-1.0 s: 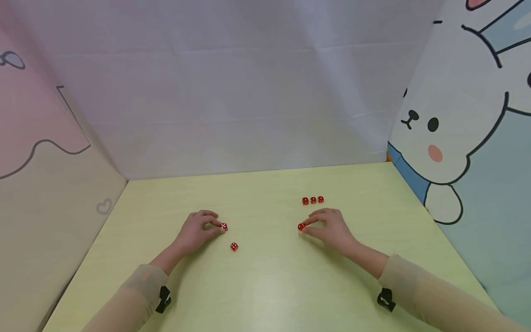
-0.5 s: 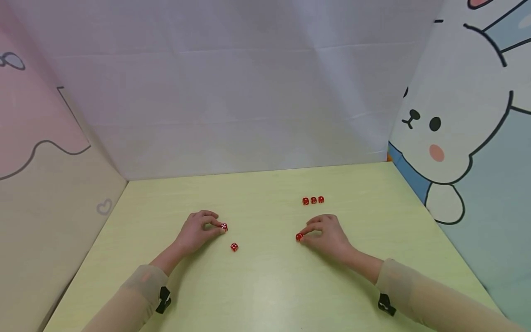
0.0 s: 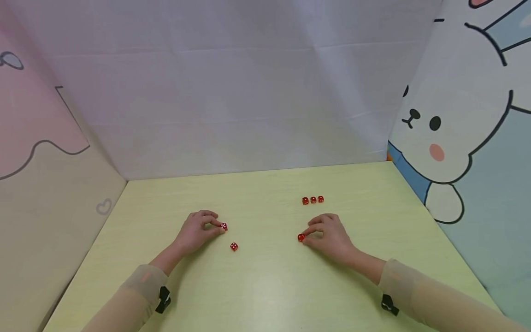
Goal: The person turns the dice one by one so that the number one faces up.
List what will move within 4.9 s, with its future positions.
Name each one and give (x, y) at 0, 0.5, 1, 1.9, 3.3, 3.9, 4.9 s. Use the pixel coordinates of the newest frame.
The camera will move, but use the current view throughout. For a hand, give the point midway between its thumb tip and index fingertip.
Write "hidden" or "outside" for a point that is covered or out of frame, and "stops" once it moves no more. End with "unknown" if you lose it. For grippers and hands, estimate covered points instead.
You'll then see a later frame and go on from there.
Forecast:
red die: (300, 238) (304, 237) (304, 236) (304, 237) (331, 213) (331, 198) (329, 197)
right hand: (302, 240) (306, 240) (306, 238) (304, 238) (332, 214) (332, 200) (329, 198)

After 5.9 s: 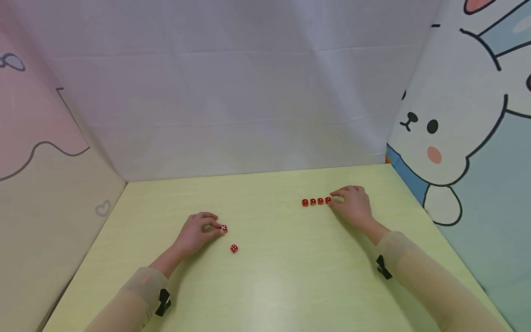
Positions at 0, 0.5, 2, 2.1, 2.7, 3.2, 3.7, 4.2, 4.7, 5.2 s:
red die: (234, 248) (234, 248) (234, 248) (234, 248) (234, 248) (234, 248) (234, 248) (234, 248) (232, 242) (241, 235)
right hand: (330, 199) (330, 201) (309, 217) (306, 219) (287, 236) (259, 244) (240, 248) (233, 247) (232, 245) (242, 236)

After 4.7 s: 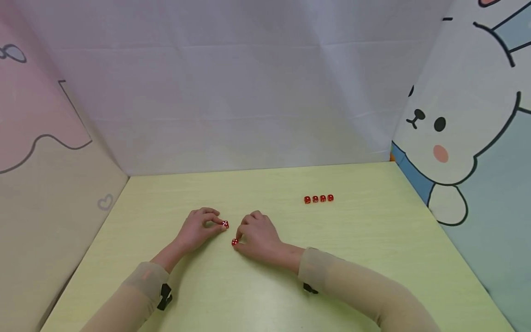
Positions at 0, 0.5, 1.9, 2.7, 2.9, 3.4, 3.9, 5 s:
red die: (235, 242) (244, 234) (299, 236) stops
right hand: (235, 244) (245, 235) (300, 238) stops

